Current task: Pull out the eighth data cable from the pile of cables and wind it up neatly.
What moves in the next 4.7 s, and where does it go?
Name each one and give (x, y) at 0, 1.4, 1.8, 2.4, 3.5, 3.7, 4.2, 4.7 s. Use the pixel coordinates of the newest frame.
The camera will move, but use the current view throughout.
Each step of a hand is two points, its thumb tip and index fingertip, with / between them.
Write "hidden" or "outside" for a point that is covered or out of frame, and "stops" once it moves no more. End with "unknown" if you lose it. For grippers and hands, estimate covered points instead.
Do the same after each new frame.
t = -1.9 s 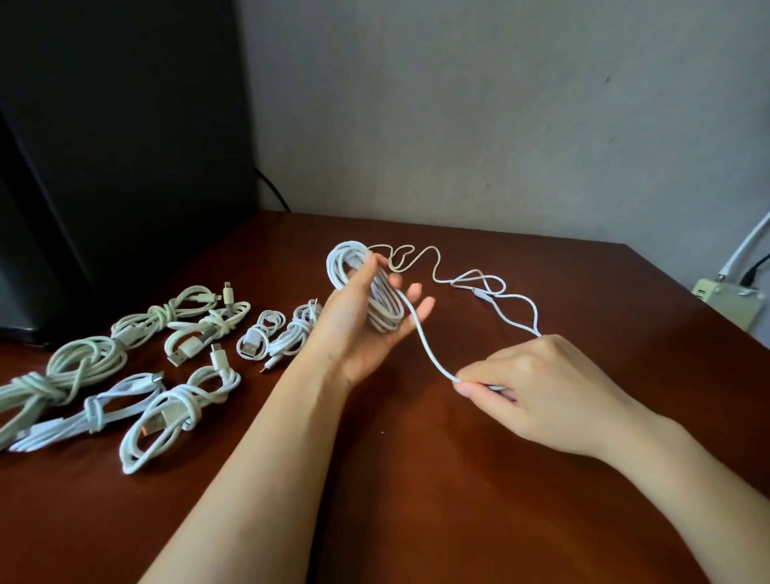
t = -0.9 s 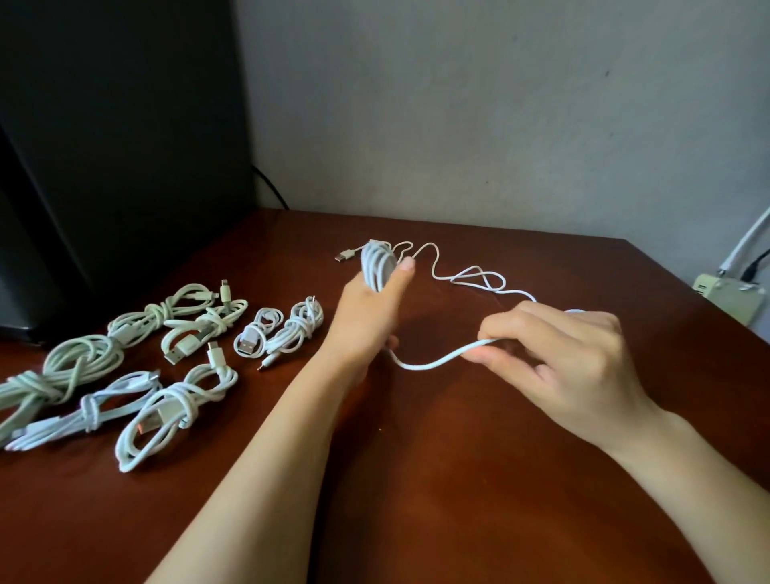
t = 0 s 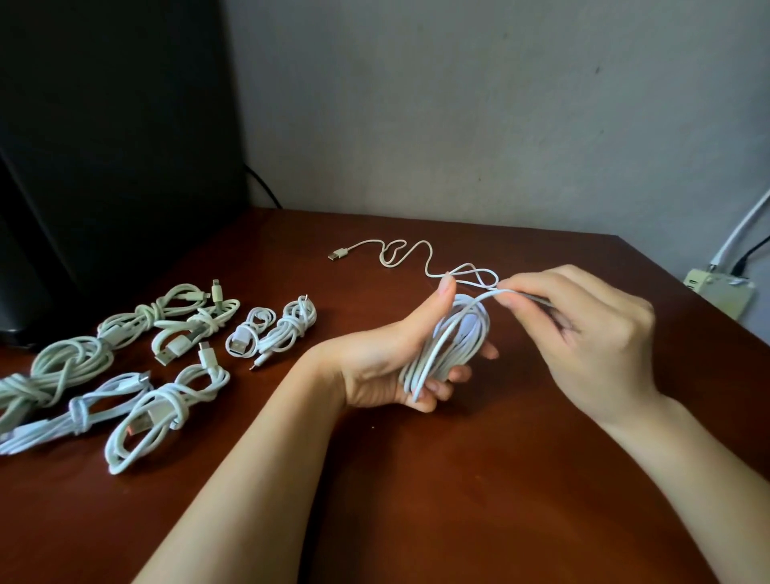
coiled white USB cable: (448, 342) (400, 294) (385, 288) (446, 355) (404, 289) (380, 286) (392, 282) (460, 364)
left hand: (454, 271)/(502, 366) (377, 238)/(433, 315) (345, 258)/(390, 296) (449, 289)/(432, 340) (383, 271)/(400, 293) (359, 265)/(397, 293) (381, 255)/(387, 293) (458, 322)/(429, 358)
right hand: (508, 281)/(509, 283) (459, 337)/(455, 349) (425, 369)/(444, 387) (440, 333)/(458, 352) (453, 335)/(464, 366) (431, 355)/(443, 375) (464, 317)/(474, 340) (462, 323)/(461, 343)

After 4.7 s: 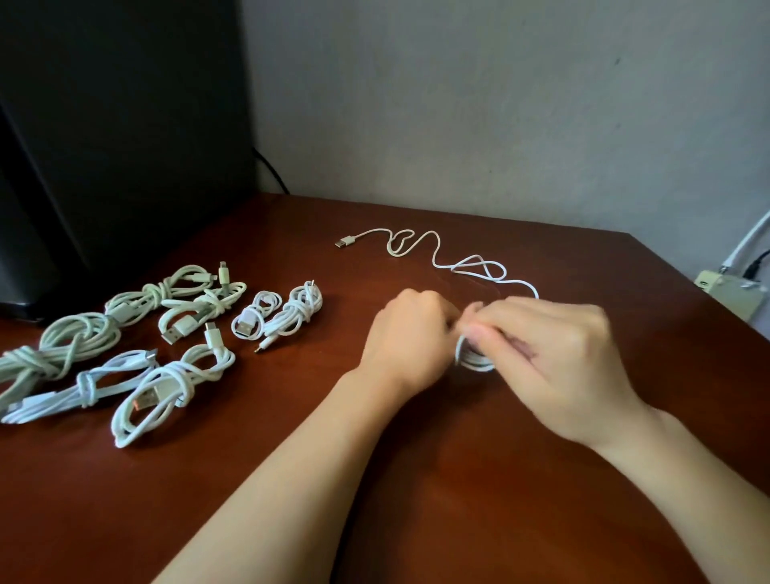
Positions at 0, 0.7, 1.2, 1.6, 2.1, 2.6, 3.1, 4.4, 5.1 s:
coiled white USB cable: (467, 354) (500, 333) (422, 277) (412, 275) (439, 308) (504, 347) (517, 335) (450, 293) (451, 266)
left hand: (465, 313)/(435, 347) (503, 316)/(476, 361) (402, 260)/(423, 295) (392, 265)/(412, 293) (420, 273)/(402, 327) (494, 300)/(461, 355) (516, 301)/(481, 354) (464, 246)/(467, 300) (450, 242)/(497, 267)
right hand: (471, 311)/(469, 332) (494, 298)/(490, 327) (466, 321)/(459, 346) (455, 329)/(441, 337) (447, 340)/(432, 334) (507, 271)/(508, 279) (502, 289)/(498, 301) (463, 306)/(464, 292) (537, 249)/(533, 272)

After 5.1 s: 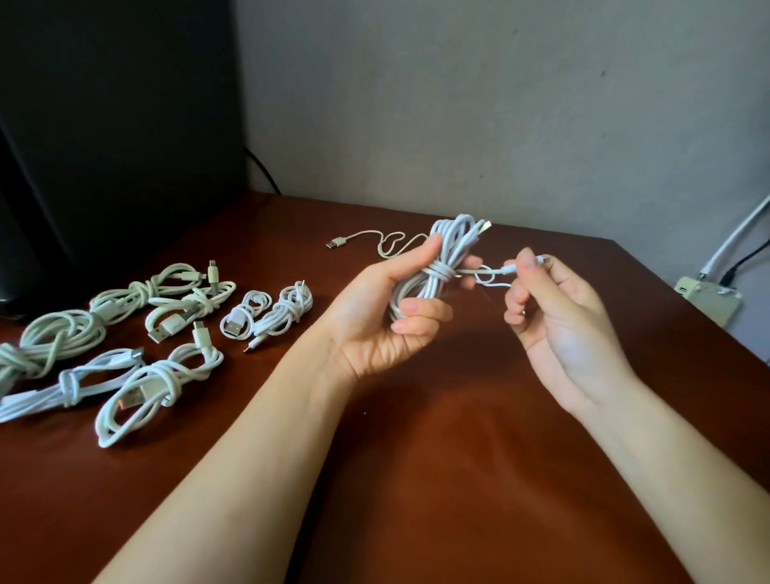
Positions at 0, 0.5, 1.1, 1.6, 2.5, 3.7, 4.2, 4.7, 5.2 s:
coiled white USB cable: (440, 269) (438, 269) (442, 286) (461, 286) (454, 275) (459, 292) (465, 288) (478, 285) (483, 276)
left hand: (441, 245)/(485, 270) (443, 241)/(474, 266) (453, 266)/(474, 291) (476, 265)/(488, 295) (448, 238)/(486, 263) (453, 265)/(470, 286) (467, 279)/(469, 302) (490, 292)/(486, 291) (482, 275)/(489, 270)
right hand: (524, 253)/(520, 275) (507, 265)/(508, 281) (466, 332)/(440, 297) (466, 305)/(468, 297) (458, 301)/(469, 290) (491, 270)/(474, 280) (480, 277)/(476, 284) (489, 283)/(519, 264) (491, 273)/(522, 251)

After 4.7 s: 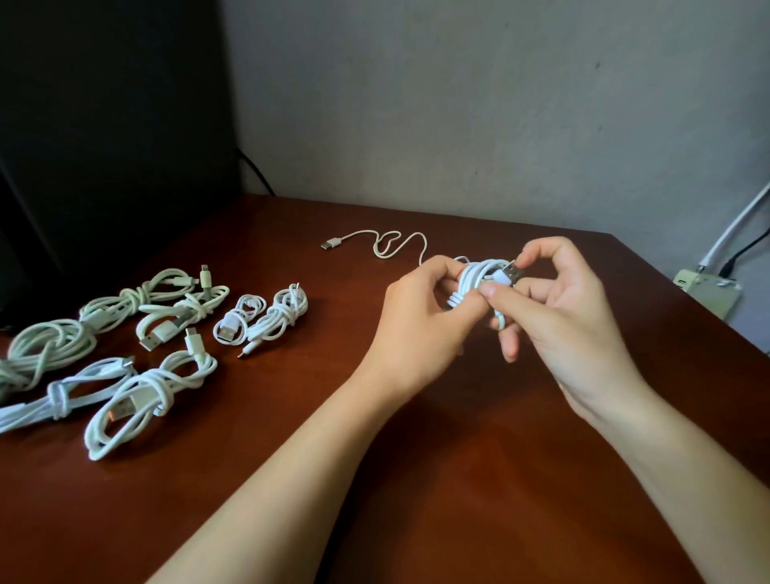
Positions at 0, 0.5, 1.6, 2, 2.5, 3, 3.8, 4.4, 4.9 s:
coiled white USB cable: (474, 284) (479, 275) (436, 309) (430, 305) (437, 296) (455, 298) (489, 304) (501, 309) (502, 305)
left hand: (487, 291)/(482, 290) (478, 274)/(485, 269) (446, 296)/(462, 308) (443, 298)/(461, 300) (443, 278)/(471, 288) (476, 285)/(487, 278) (487, 292)/(486, 281) (504, 303)/(502, 295) (483, 290)/(475, 283)
right hand: (485, 282)/(515, 263) (487, 272)/(518, 249) (443, 335)/(460, 330) (441, 331)/(442, 328) (455, 318)/(462, 310) (441, 317)/(453, 307) (484, 274)/(484, 273) (516, 266)/(480, 291) (494, 280)/(483, 301)

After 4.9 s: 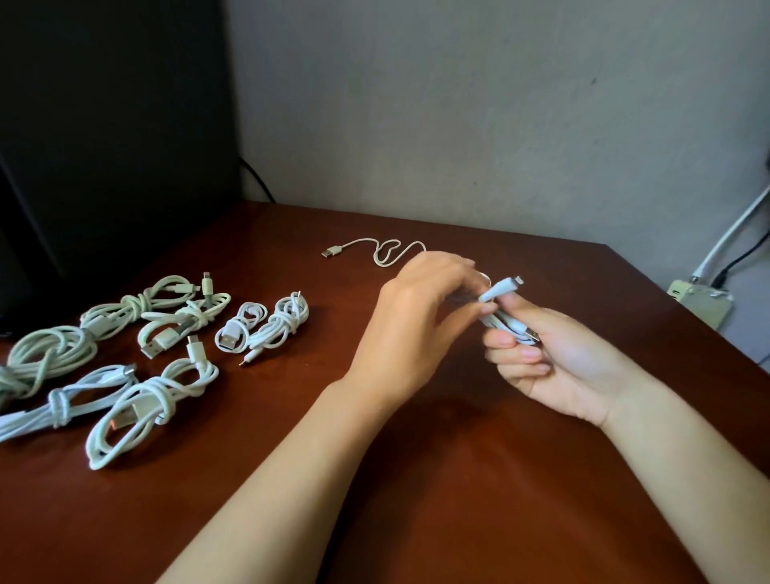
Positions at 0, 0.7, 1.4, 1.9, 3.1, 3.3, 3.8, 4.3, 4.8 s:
coiled white USB cable: (503, 315) (494, 273) (500, 273) (485, 291) (486, 297) (484, 298) (473, 297) (477, 312) (497, 299)
left hand: (485, 301)/(477, 294) (467, 271)/(466, 259) (475, 279)/(481, 257) (481, 297)/(486, 270) (455, 288)/(469, 259) (446, 294)/(465, 267) (456, 295)/(469, 271) (446, 306)/(481, 276) (495, 302)/(494, 286)
right hand: (495, 291)/(485, 312) (500, 277)/(484, 255) (488, 292)/(490, 258) (488, 288)/(486, 288) (483, 293)/(480, 288) (484, 295)/(480, 290) (473, 304)/(470, 295) (478, 298)/(461, 295) (513, 273)/(481, 268)

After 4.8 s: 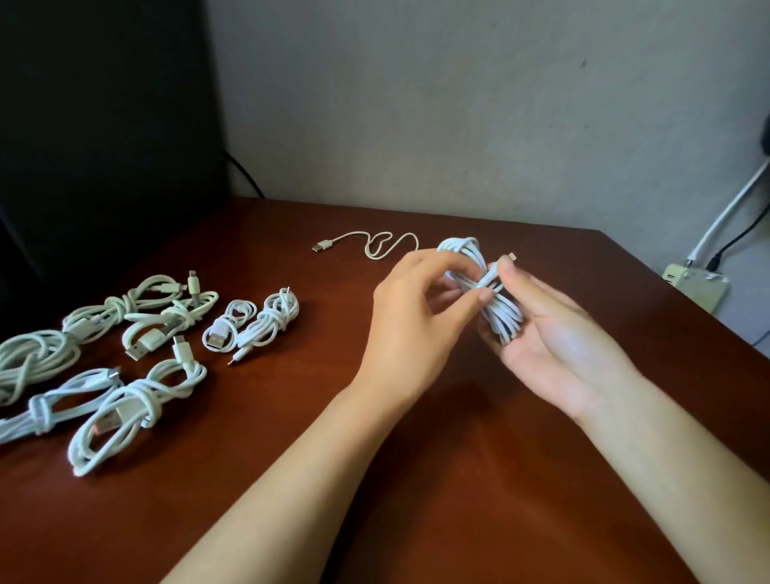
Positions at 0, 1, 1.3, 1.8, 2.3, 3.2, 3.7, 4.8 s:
coiled white USB cable: (487, 289) (487, 275) (482, 278) (472, 300) (470, 298) (475, 291) (478, 292) (494, 287)
left hand: (486, 292)/(484, 276) (475, 279)/(472, 302) (470, 281)/(464, 305) (470, 292)/(460, 307) (465, 272)/(470, 256) (465, 272)/(465, 258) (448, 266)/(466, 263) (451, 259)/(470, 255)
right hand: (503, 262)/(471, 257) (485, 275)/(470, 268) (476, 280)/(464, 269) (467, 304)/(454, 291) (471, 298)/(450, 289) (450, 305)/(443, 294) (474, 288)/(468, 264) (475, 283)/(471, 271)

